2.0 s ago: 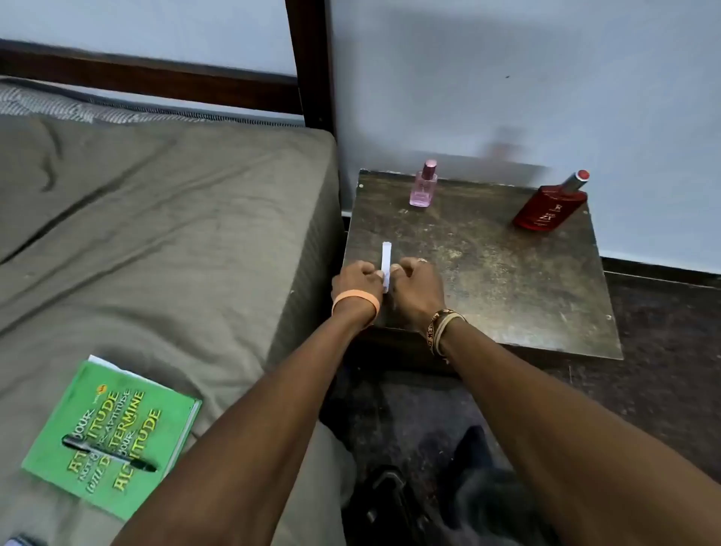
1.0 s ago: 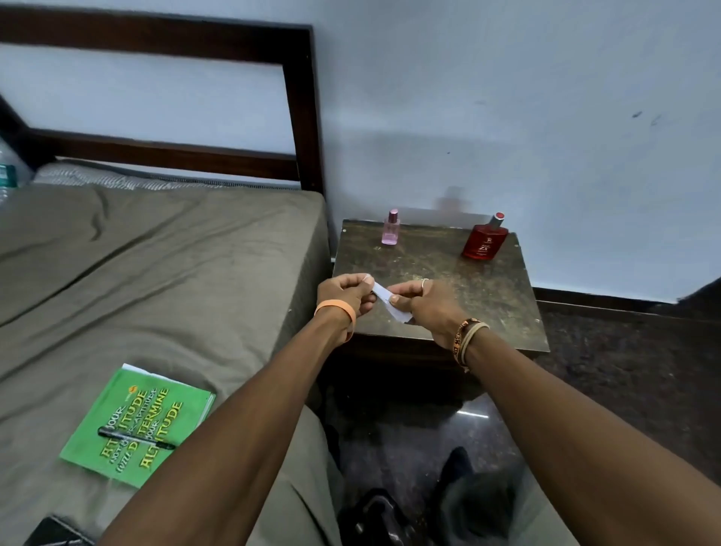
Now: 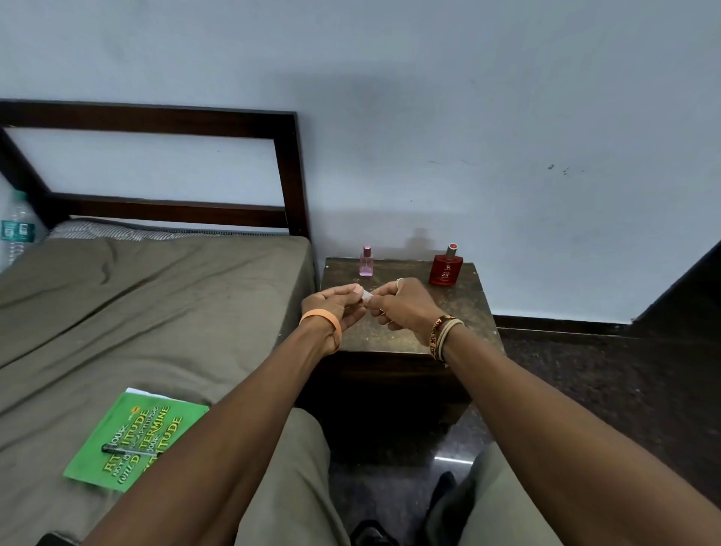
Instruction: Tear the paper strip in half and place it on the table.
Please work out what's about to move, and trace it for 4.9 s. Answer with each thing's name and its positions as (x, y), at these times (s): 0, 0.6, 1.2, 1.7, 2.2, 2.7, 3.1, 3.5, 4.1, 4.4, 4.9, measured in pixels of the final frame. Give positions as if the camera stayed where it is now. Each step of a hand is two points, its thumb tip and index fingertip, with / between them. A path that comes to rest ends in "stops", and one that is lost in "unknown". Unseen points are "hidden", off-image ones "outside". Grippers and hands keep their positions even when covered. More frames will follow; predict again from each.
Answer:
white paper strip: (367, 297) hidden hidden (342, 329) (341, 325) stops
short white paper strip: hidden hidden hidden (356, 318) (367, 319) (395, 315) (433, 308) (437, 314) (416, 322) stops
left hand: (363, 294)/(361, 290) (366, 299)/(365, 298) (359, 310)/(359, 310) (332, 311)/(333, 311) (338, 306)/(336, 301) (397, 295)/(395, 298) (434, 296)/(433, 294) (433, 303)/(434, 302) (417, 311)/(414, 312) (416, 316)/(413, 316) (403, 294)/(400, 290)
right hand: (368, 301)/(370, 307) (364, 302)/(369, 307) (361, 308)/(359, 315) (353, 311)/(351, 309) (365, 314)/(366, 307) (390, 309)/(398, 299) (432, 318)/(436, 310) (437, 326)/(444, 321) (416, 331)/(422, 329) (416, 334)/(421, 332) (442, 312)/(449, 315)

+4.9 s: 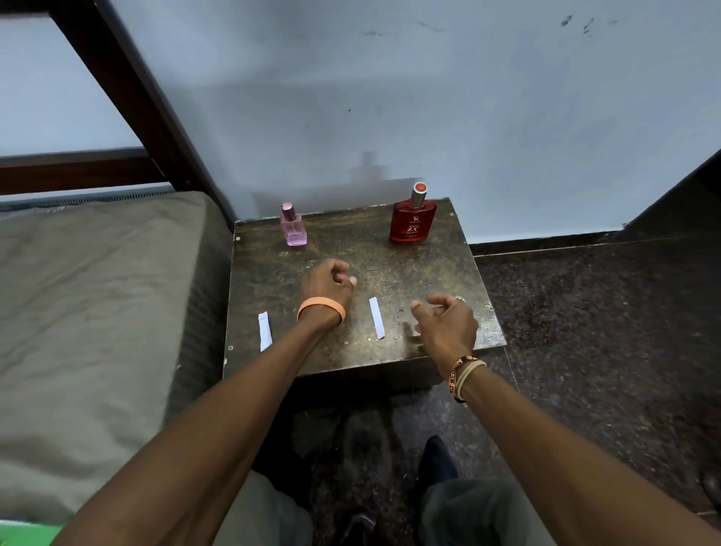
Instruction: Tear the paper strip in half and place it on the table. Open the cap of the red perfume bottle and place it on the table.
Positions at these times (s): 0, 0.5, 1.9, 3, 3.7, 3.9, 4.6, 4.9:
red perfume bottle: (412, 222) (412, 222) (471, 310) (468, 321) stops
silver perfume cap with red top: (419, 194) (419, 194) (487, 290) (481, 300) stops
left hand: (352, 278)/(347, 270) (394, 227)/(381, 206) (448, 311)/(458, 281) (477, 308)/(481, 288) (484, 311)/(482, 279) (470, 310)/(481, 287) (477, 314)/(482, 275) (472, 310)/(481, 283)
right hand: (412, 300)/(423, 301) (415, 233)/(446, 206) (465, 316)/(483, 304) (467, 321)/(470, 317) (465, 322)/(471, 325) (460, 322)/(468, 325) (466, 321)/(472, 324) (467, 324)/(472, 329)

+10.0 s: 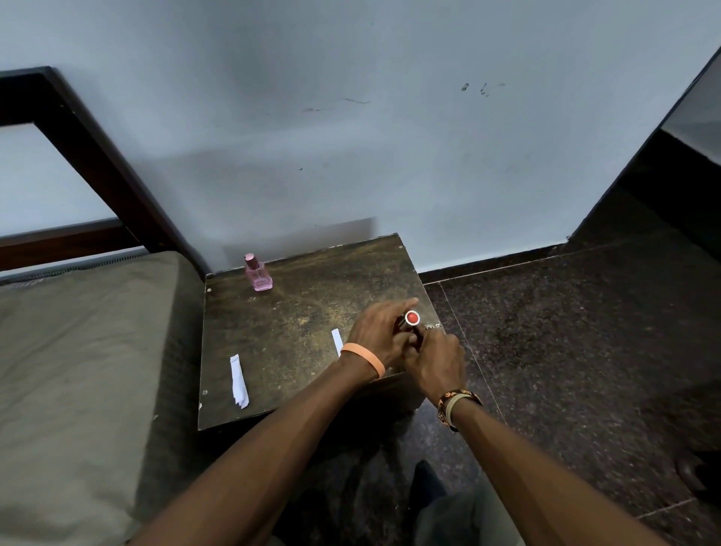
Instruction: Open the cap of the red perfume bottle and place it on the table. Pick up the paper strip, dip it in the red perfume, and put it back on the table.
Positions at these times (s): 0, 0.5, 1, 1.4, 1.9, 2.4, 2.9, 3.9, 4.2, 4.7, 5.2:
short white paper strip: (338, 343) (338, 343) (338, 343) (338, 343) (338, 343) (338, 343) (338, 343) (339, 347) (337, 340) (334, 331) (385, 327)
silver perfume cap with red top: (411, 320) (411, 320) (405, 299) (325, 258) (217, 333) (211, 330) (218, 334) stops
left hand: (408, 332)/(413, 297) (406, 335)/(413, 289) (405, 314)/(406, 284) (331, 273)/(332, 236) (229, 344)/(224, 329) (221, 339)/(219, 325) (215, 346)/(202, 313) (335, 333)/(335, 329) (334, 331)/(333, 333) (332, 301)/(331, 304) (381, 297)/(380, 300)
right hand: (408, 344)/(410, 346) (404, 344)/(410, 346) (406, 327)/(411, 296) (339, 276)/(321, 253) (218, 346)/(212, 333) (210, 341)/(202, 332) (234, 338)/(230, 314) (341, 338)/(339, 341) (333, 332)/(339, 332) (326, 314)/(326, 314) (380, 329)/(383, 312)

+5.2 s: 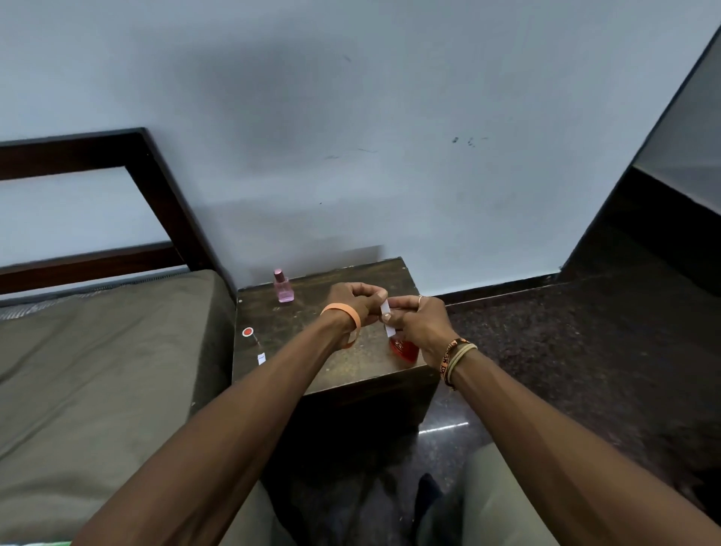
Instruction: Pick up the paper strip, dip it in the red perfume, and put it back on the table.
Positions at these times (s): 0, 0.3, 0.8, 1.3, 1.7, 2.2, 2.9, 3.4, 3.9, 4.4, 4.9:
short white paper strip: (388, 319) (385, 315) (384, 340) (376, 332) (366, 317) (341, 309) (334, 288) (333, 296) stops
red perfume bottle: (403, 347) (403, 347) (405, 338) (393, 315) (383, 292) (395, 304) (363, 326) (353, 331) (345, 322) (350, 352) (344, 324)
left hand: (385, 295)/(384, 296) (382, 293)/(383, 294) (382, 319)/(382, 321) (374, 310)/(373, 312) (361, 297)/(362, 295) (339, 283)/(337, 284) (327, 259)/(328, 259) (327, 266)/(327, 266) (333, 272)/(331, 272) stops
right hand: (384, 319)/(386, 307) (414, 319)/(420, 307) (394, 347)/(405, 323) (383, 315)/(392, 297) (365, 290)/(379, 261) (397, 283)/(392, 256) (341, 339)/(340, 267) (335, 341)/(333, 282) (328, 331)/(326, 272) (332, 364)/(332, 304) (329, 333)/(327, 276)

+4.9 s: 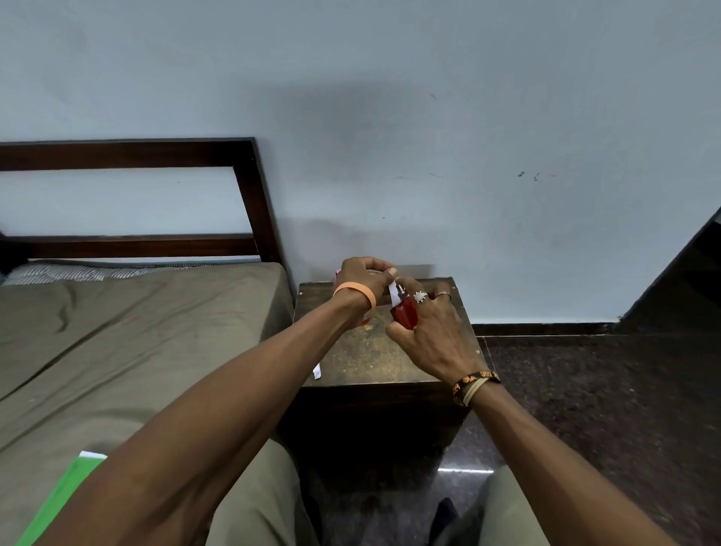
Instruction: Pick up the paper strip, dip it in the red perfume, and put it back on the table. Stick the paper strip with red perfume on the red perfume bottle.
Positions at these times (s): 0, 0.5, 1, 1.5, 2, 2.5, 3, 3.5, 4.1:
short white paper strip: (394, 294) (389, 301) (414, 338) (444, 348) (442, 350) (432, 349) (340, 314) (285, 340) (297, 337)
red perfume bottle: (406, 315) (425, 330) (441, 327) (465, 340) (460, 340) (454, 342) (452, 349) stops
left hand: (394, 275)/(394, 273) (387, 277)/(387, 277) (419, 317)/(422, 317) (446, 331)/(449, 331) (444, 332)/(446, 331) (434, 332)/(436, 332) (341, 294)/(342, 295) (282, 323)/(284, 323) (295, 321)/(296, 321)
right hand: (390, 321)/(397, 273) (400, 326)/(438, 276) (424, 331)/(436, 297) (457, 346)/(461, 319) (452, 345)/(455, 322) (448, 353)/(461, 317) (407, 289)/(417, 266) (321, 318)/(323, 305) (306, 332)/(304, 329)

